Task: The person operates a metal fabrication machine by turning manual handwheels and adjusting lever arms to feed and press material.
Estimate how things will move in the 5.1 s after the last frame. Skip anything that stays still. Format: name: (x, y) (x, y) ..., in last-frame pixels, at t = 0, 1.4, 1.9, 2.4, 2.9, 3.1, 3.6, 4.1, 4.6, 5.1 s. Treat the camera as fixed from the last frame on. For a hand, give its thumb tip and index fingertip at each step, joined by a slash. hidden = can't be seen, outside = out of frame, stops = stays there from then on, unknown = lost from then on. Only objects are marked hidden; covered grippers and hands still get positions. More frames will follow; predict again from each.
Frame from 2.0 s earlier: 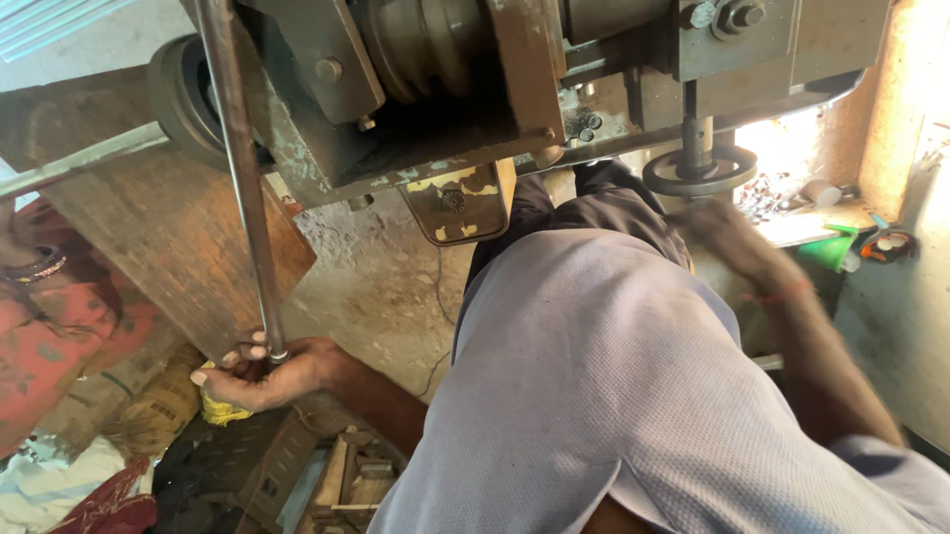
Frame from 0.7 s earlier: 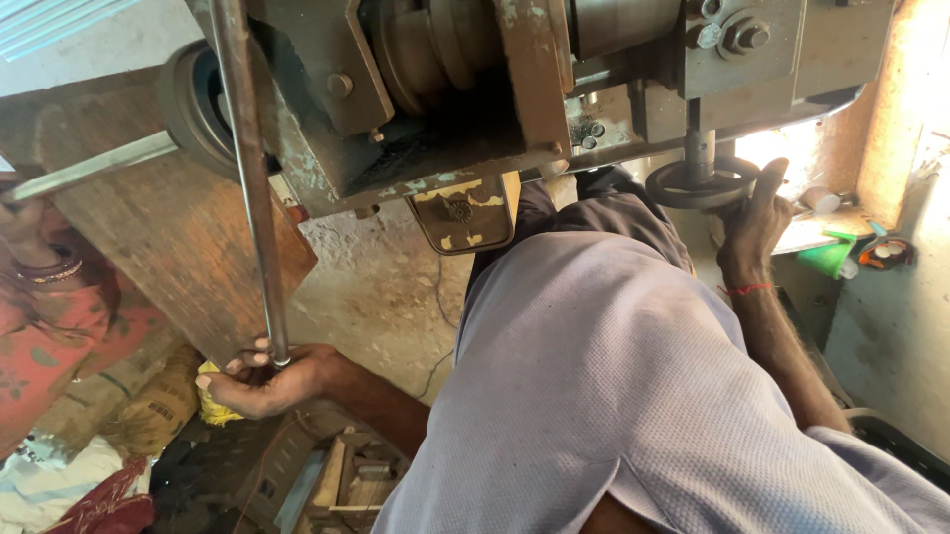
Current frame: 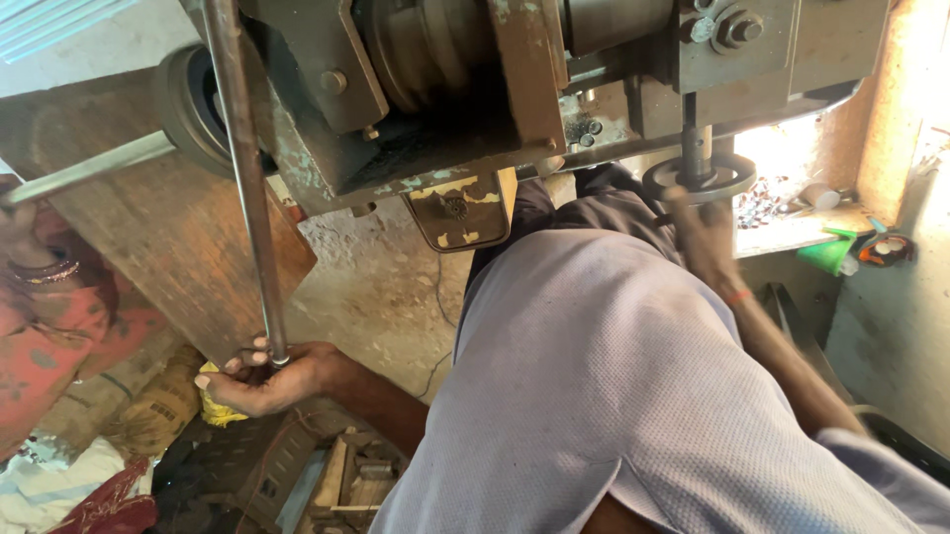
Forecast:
left hand: (199, 386)/(234, 372) (218, 374)/(213, 361) (204, 382)/(239, 366) (229, 372)/(207, 366) (210, 382)/(219, 367) (248, 366)/(231, 373) (205, 381)/(237, 366) (223, 374)/(224, 355) (228, 372)/(216, 364) (221, 379)/(223, 369)
right hand: (677, 191)/(669, 213) (670, 198)/(664, 202) (802, 154)/(733, 186) (738, 175)/(709, 203) (694, 210)/(677, 205) (673, 184)/(666, 174) (704, 191)/(685, 190) (780, 162)/(724, 173) (808, 148)/(749, 194) (670, 184)/(663, 179)

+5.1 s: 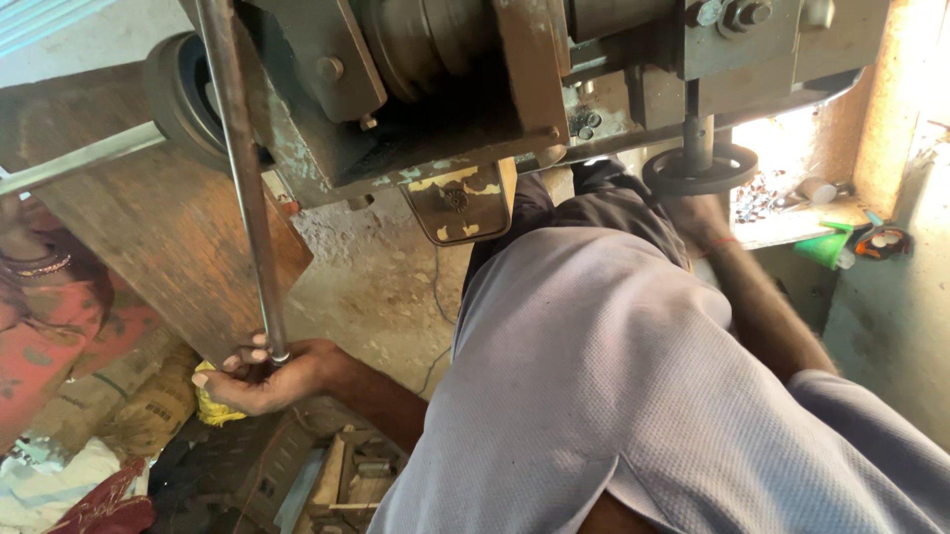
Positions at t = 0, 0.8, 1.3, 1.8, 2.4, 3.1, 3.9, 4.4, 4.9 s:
left hand: (218, 379)/(219, 369) (201, 384)/(233, 366) (192, 385)/(224, 371) (193, 386)/(231, 371) (194, 385)/(232, 369) (250, 365)/(210, 376) (188, 391)/(223, 374) (191, 386)/(228, 369) (200, 387)/(208, 363)
right hand: (668, 181)/(662, 175) (655, 204)/(649, 200) (680, 193)/(670, 216) (798, 160)/(733, 193) (677, 188)/(671, 213) (684, 167)/(675, 167) (711, 183)/(683, 198) (800, 155)/(749, 202) (649, 193)/(654, 200)

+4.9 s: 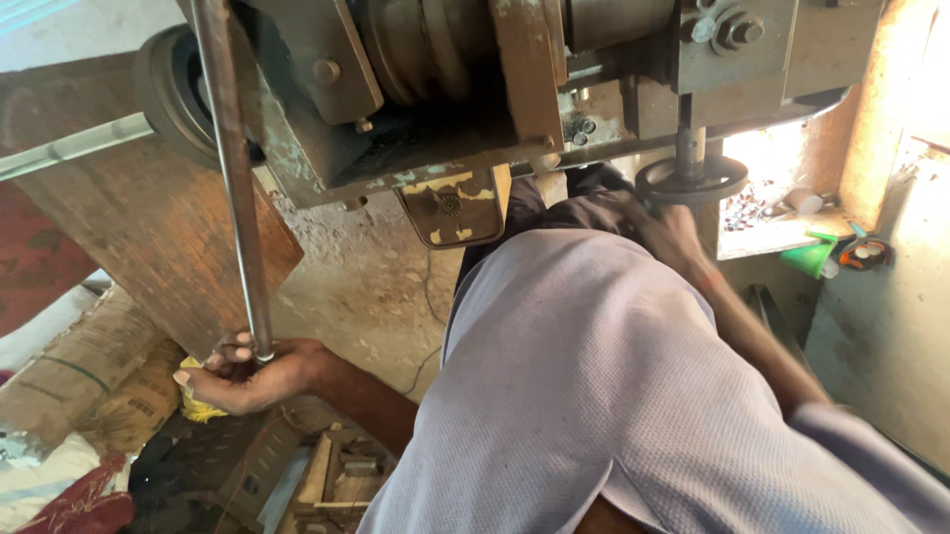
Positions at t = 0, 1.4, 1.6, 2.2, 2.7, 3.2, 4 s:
right hand: (640, 192)/(645, 200) (674, 196)/(656, 201) (770, 166)/(710, 164) (710, 182)/(686, 196) (669, 210)/(652, 216) (646, 198)/(638, 196) (773, 160)/(709, 161)

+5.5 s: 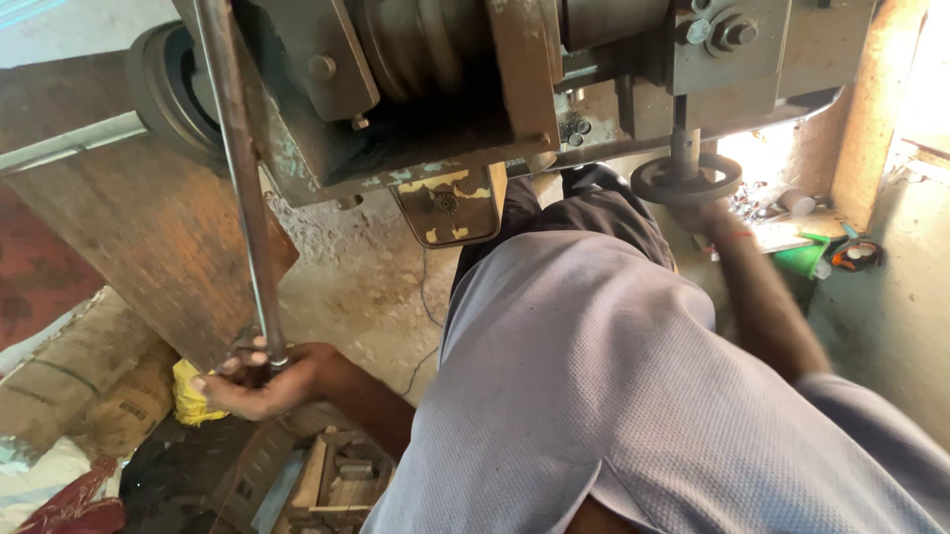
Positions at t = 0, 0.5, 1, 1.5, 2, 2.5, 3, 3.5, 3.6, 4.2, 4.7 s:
long steel lever arm: (246, 182) (231, 180) (228, 180) (234, 184) (237, 190) (253, 190) (235, 181) (223, 174) stops
left hand: (243, 358)/(204, 381) (167, 382)/(203, 370) (165, 384)/(200, 370) (189, 386)/(183, 365) (188, 385)/(187, 360) (252, 344)/(204, 388) (173, 390)/(211, 373) (165, 391)/(201, 377) stops
right hand: (653, 189)/(647, 181) (651, 200)/(642, 195) (769, 167)/(701, 175) (739, 177)/(703, 217) (692, 212)/(675, 217) (645, 201)/(642, 198) (652, 209)/(644, 208) (678, 197)/(658, 217) (724, 181)/(686, 196) (771, 169)/(716, 207) (701, 186)/(687, 192)

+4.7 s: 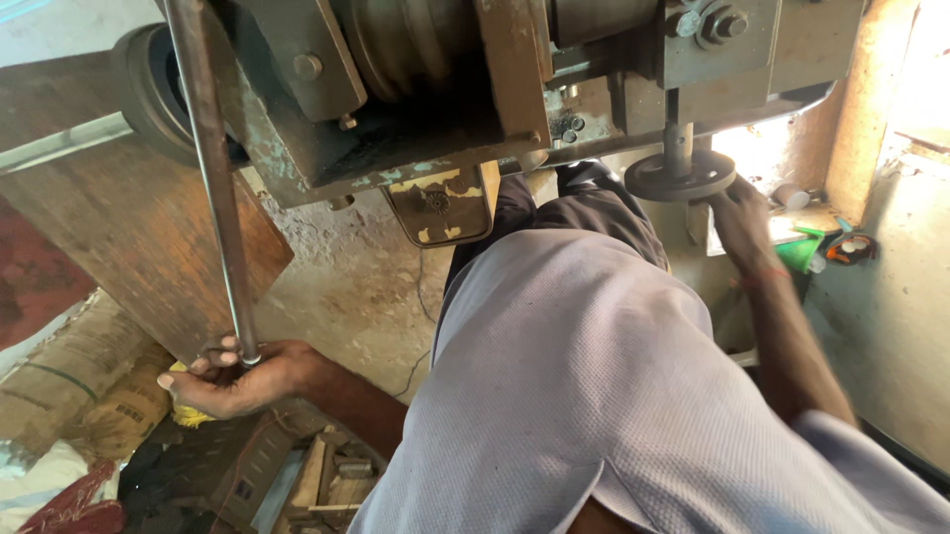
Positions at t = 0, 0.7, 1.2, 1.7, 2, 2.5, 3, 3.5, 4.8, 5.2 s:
long steel lever arm: (217, 181) (236, 181) (217, 178) stops
left hand: (167, 389)/(197, 372) (213, 366)/(205, 373) (161, 388)/(187, 368) (159, 387)/(197, 373) (161, 389)/(195, 370) (165, 386)/(177, 365) (192, 378)/(179, 370) (156, 385)/(192, 374) (160, 386)/(196, 372) (169, 398)/(185, 368)
right hand: (697, 184)/(683, 190) (623, 200)/(623, 202) (680, 194)/(664, 189) (760, 171)/(701, 168) (771, 166)/(722, 210) (628, 191)/(629, 200) (638, 208)/(634, 198) (662, 215)/(647, 206) (672, 194)/(658, 222) (691, 202)/(672, 210)

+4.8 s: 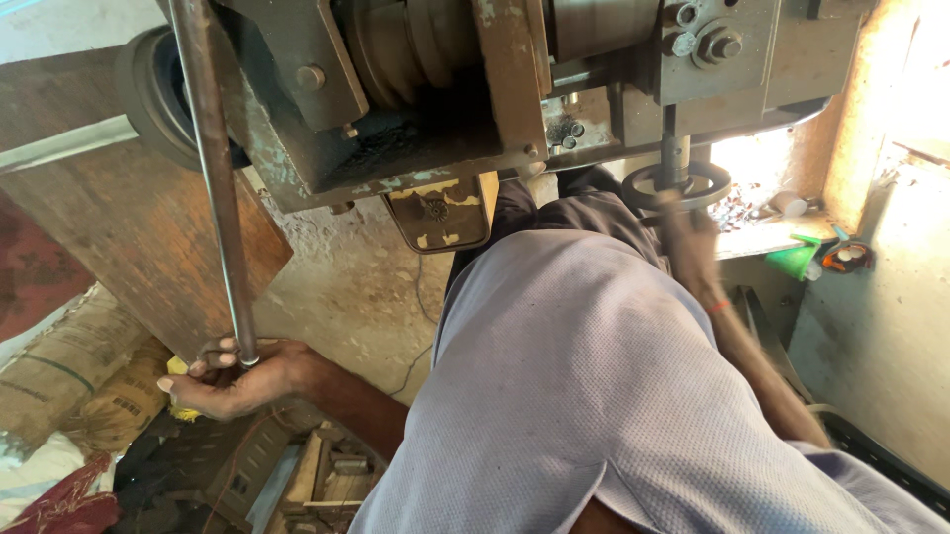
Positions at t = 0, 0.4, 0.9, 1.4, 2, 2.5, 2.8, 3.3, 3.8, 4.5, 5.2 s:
left hand: (161, 388)/(197, 373) (170, 399)/(185, 369) (190, 397)/(221, 373) (163, 386)/(200, 371) (158, 391)/(196, 377) (160, 390)/(198, 375) (164, 391)/(200, 376) (186, 400)/(214, 372) (207, 382)/(214, 369) (156, 389)/(190, 377) (161, 391)/(194, 374)
right hand: (672, 196)/(658, 224) (690, 203)/(672, 212) (641, 198)/(636, 191) (642, 208)/(638, 206) (709, 187)/(678, 193) (774, 166)/(725, 213) (639, 196)/(633, 202) (635, 206)/(633, 199) (621, 191)/(624, 187) (647, 198)/(636, 215) (768, 167)/(711, 205)

